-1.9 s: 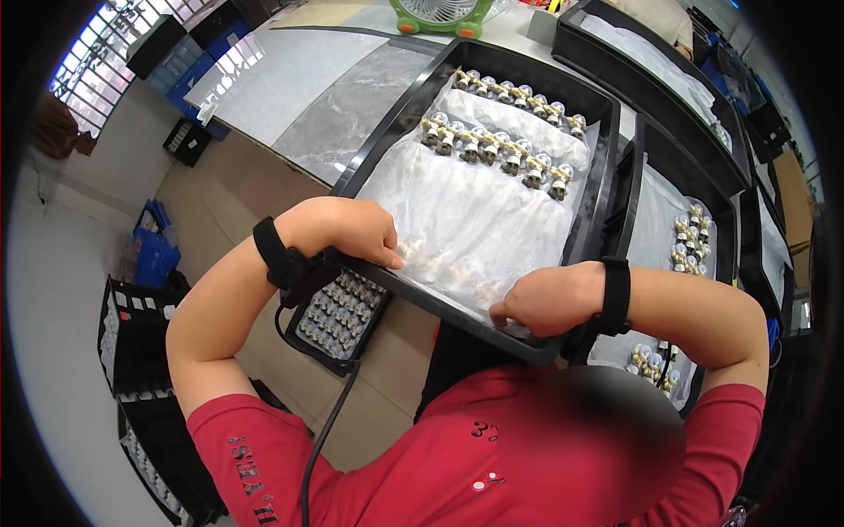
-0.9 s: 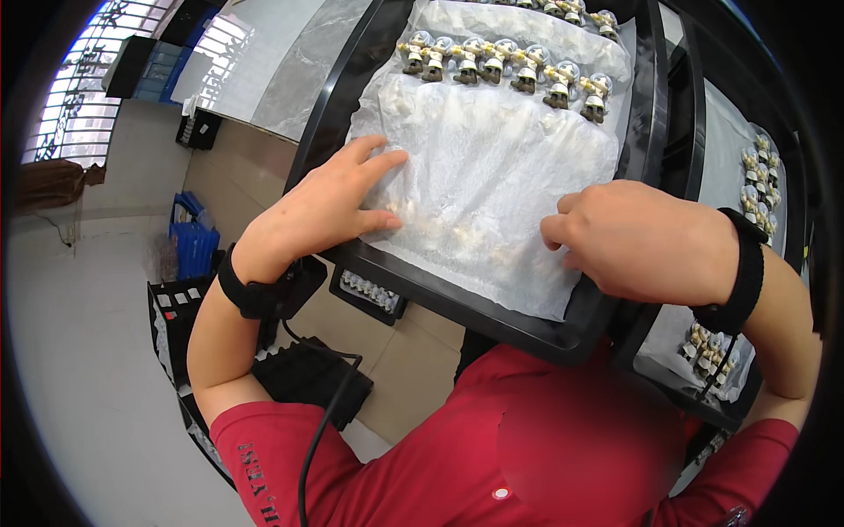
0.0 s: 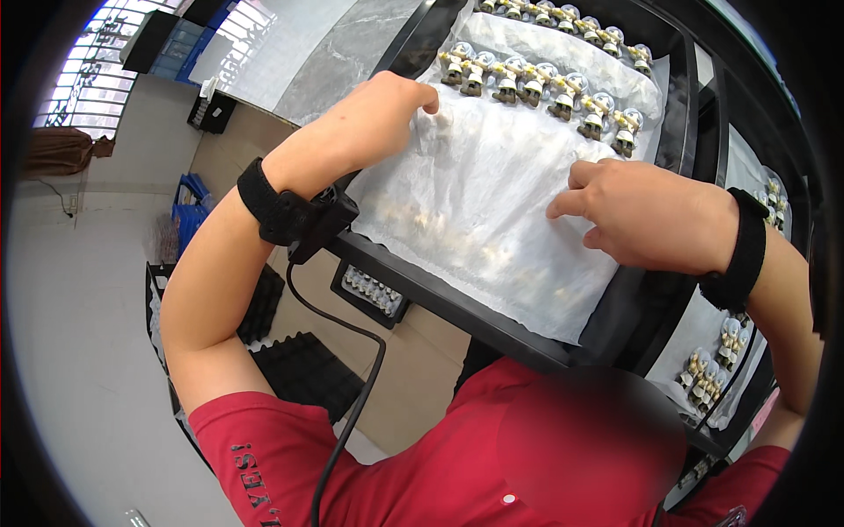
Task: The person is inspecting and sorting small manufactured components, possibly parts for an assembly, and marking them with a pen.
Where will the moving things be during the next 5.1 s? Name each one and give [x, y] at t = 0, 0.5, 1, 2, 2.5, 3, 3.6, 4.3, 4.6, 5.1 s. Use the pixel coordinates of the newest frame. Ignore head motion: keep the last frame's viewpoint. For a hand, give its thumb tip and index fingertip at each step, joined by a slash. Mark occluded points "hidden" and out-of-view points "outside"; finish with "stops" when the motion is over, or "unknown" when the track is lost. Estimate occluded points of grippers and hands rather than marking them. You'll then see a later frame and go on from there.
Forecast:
white tissue sheet: [488, 211] [495, 220] [513, 218] [511, 216] [514, 217] [511, 214] [499, 216] [484, 177] stops
small silver-haired figurine: [729, 339] [729, 339] [729, 339] [729, 339] [729, 339] [729, 339] [729, 339] [729, 339] [723, 334] [784, 303]
left hand: [401, 125]/[432, 108] [408, 144]/[450, 124] [414, 217]/[455, 163] [391, 232]/[430, 157] [405, 247]/[443, 158] [454, 275]/[506, 231] [478, 354]/[492, 280] [752, 403]/[756, 380] [754, 340]/[756, 324] [756, 267]/[750, 216]
right hand: [602, 245]/[575, 217] [559, 197]/[514, 173] [546, 177]/[515, 159] [596, 333]/[592, 330] [590, 339]/[592, 336] [595, 270]/[578, 259] [730, 289]/[718, 249] [712, 349]/[725, 315] [713, 337]/[721, 310] [746, 288]/[769, 242]

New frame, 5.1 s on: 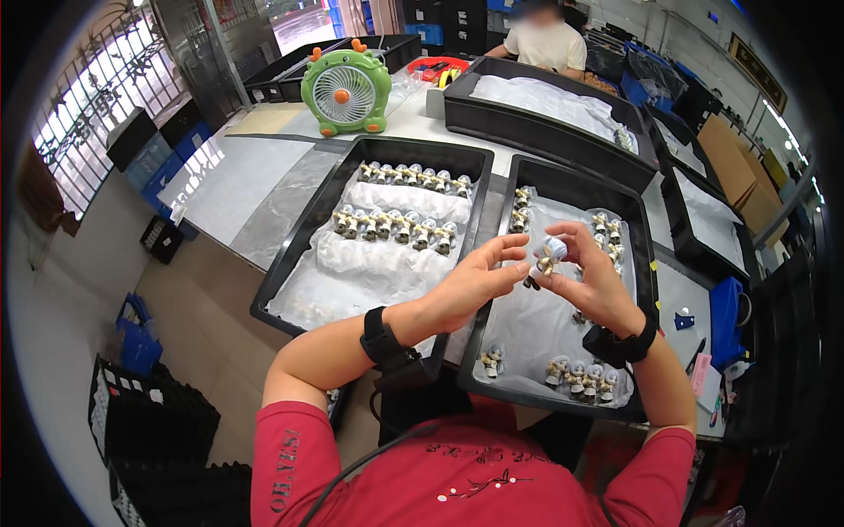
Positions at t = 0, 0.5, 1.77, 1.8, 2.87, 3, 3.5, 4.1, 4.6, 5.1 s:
small silver-haired figurine: [545, 261] [539, 268] [529, 269] [528, 269] [532, 276] [527, 281] [535, 273] [466, 240] [291, 301] [288, 301]
left hand: [525, 262]/[528, 240] [526, 267]/[531, 241] [526, 280]/[526, 246] [524, 277]/[525, 244] [518, 266]/[522, 255] [518, 272]/[520, 260] [518, 255]/[541, 250] [467, 224]/[483, 210] [296, 301]/[300, 284] [233, 266]/[232, 269]
right hand: [539, 282]/[545, 244] [521, 314]/[539, 235] [520, 307]/[532, 249] [521, 308]/[532, 249] [521, 311]/[535, 253] [518, 315]/[532, 255] [521, 314]/[545, 238] [532, 304]/[554, 235] [538, 297]/[538, 251] [545, 292]/[542, 251]

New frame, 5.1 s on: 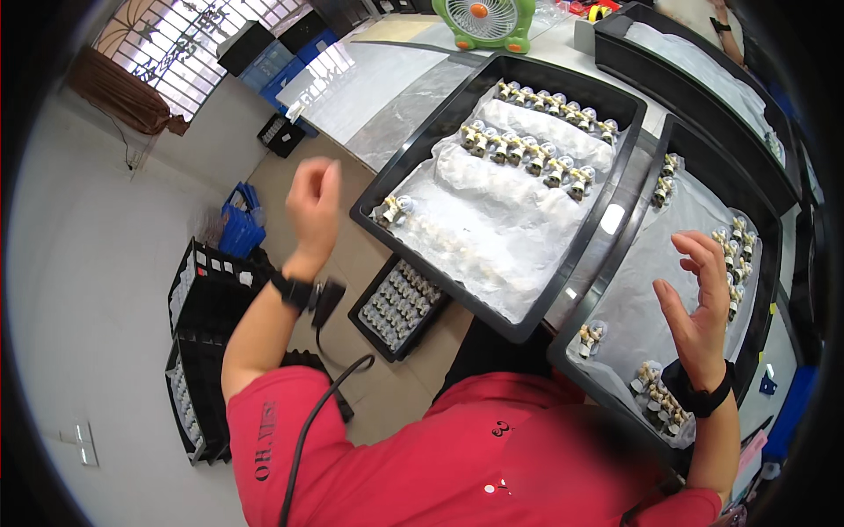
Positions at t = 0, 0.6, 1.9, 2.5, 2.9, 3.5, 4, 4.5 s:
small silver-haired figurine: [713, 314] [713, 314] [713, 314] [713, 314] [713, 314] [713, 314] [713, 314] [692, 313]
left hand: [334, 168]/[333, 171] [381, 352]/[382, 355] [402, 350]/[404, 352] [407, 353]/[409, 354] [408, 356]/[410, 356] [407, 361]/[409, 361] [427, 393]/[428, 394] [443, 397]/[459, 393]
right hand: [668, 286]/[680, 238] [656, 293]/[661, 262] [641, 303]/[643, 284] [637, 307]/[638, 289] [638, 307]/[639, 289] [638, 310]/[638, 293] [692, 259]/[695, 242] [685, 337]/[697, 304]

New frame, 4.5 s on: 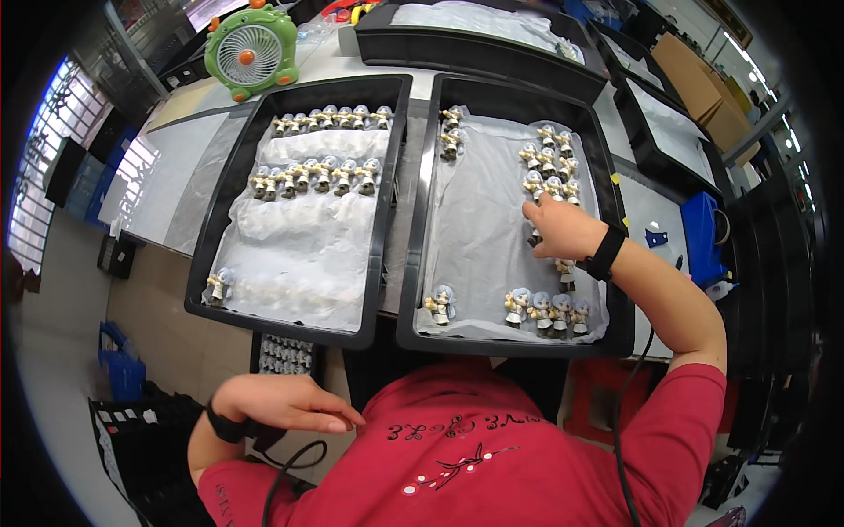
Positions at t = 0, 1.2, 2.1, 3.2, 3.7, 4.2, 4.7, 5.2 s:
small silver-haired figurine: [537, 229] [448, 195] [444, 202] [443, 201] [441, 196] [243, 266] [237, 280] [244, 284]
left hand: [345, 421]/[361, 411] [449, 216]/[449, 161] [435, 196]/[450, 168] [423, 173]/[462, 176] [428, 183]/[445, 161] [245, 263]/[245, 245] [236, 280]/[235, 262] [243, 286]/[243, 264]
right hand: [543, 252]/[540, 219] [454, 232]/[467, 135] [455, 238]/[464, 140] [455, 242]/[476, 133] [463, 237]/[480, 133] [470, 225]/[476, 135] [486, 218]/[482, 143] [492, 217]/[485, 147]

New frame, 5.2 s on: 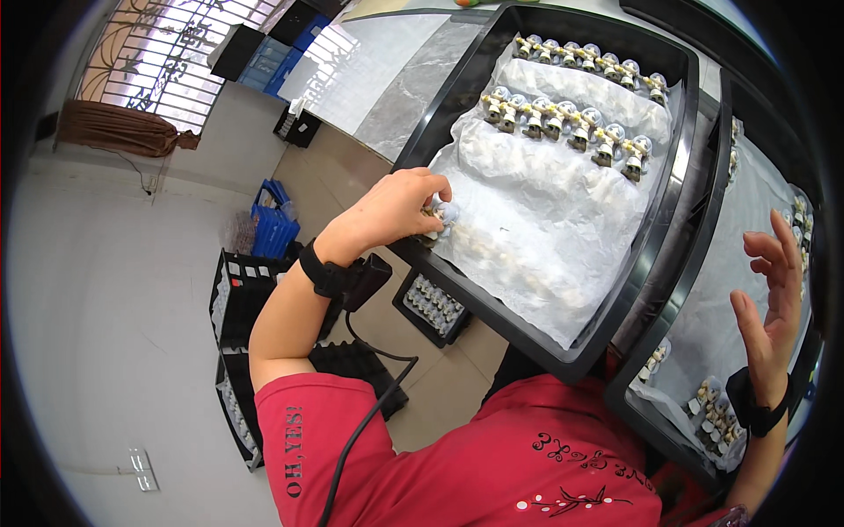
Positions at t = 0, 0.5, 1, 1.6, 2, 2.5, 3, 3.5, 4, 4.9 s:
white tissue sheet: [541, 231] [541, 231] [539, 231] [538, 236] [548, 238] [588, 217] [537, 231] [537, 228] [535, 199] [535, 199]
left hand: [438, 223]/[446, 198] [441, 213]/[445, 191] [475, 194]/[480, 187] [462, 207]/[474, 202] [538, 252]/[570, 239] [549, 283]/[610, 241] [529, 297]/[597, 247] [529, 297]/[594, 246] [537, 180]/[563, 114] [529, 180]/[552, 162]
right hand: [742, 296]/[773, 212] [741, 291]/[747, 240] [733, 293]/[735, 261] [728, 298]/[728, 276] [726, 299]/[727, 276] [737, 309]/[738, 284] [724, 303]/[723, 279] [724, 306]/[724, 281] [679, 357]/[678, 319] [675, 348]/[676, 318]

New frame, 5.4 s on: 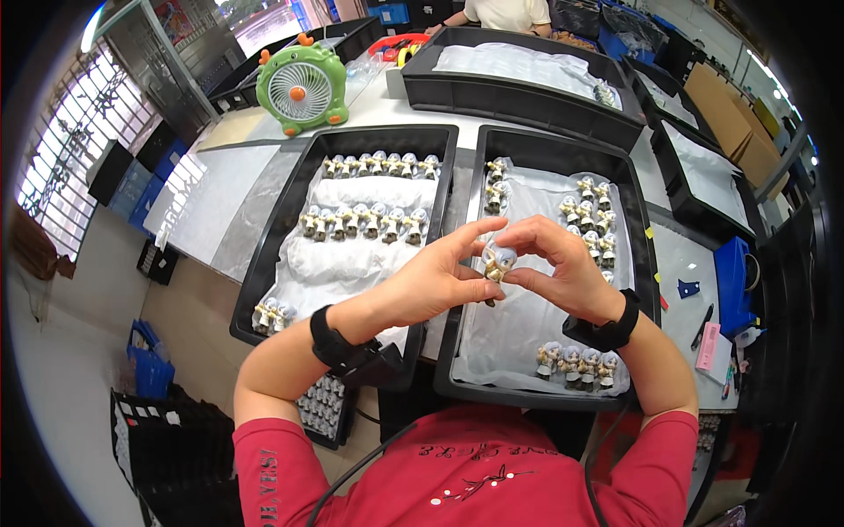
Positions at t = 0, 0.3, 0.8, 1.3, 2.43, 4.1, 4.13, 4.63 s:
small silver-haired figurine: [497, 270] [496, 239] [487, 245] [492, 241] [506, 242] [521, 277] [524, 280] [535, 294]
left hand: [496, 290]/[502, 227] [498, 264]/[495, 211] [497, 275]/[486, 214] [484, 249]/[485, 215] [480, 241]/[508, 226] [477, 257]/[498, 248] [480, 258]/[500, 250] [486, 284]/[504, 250]
right hand: [510, 277]/[502, 242] [501, 290]/[502, 213] [491, 299]/[491, 225] [493, 297]/[492, 224] [488, 309]/[514, 207] [711, 162]/[699, 139] [720, 165]/[708, 144] [713, 301]/[711, 295]

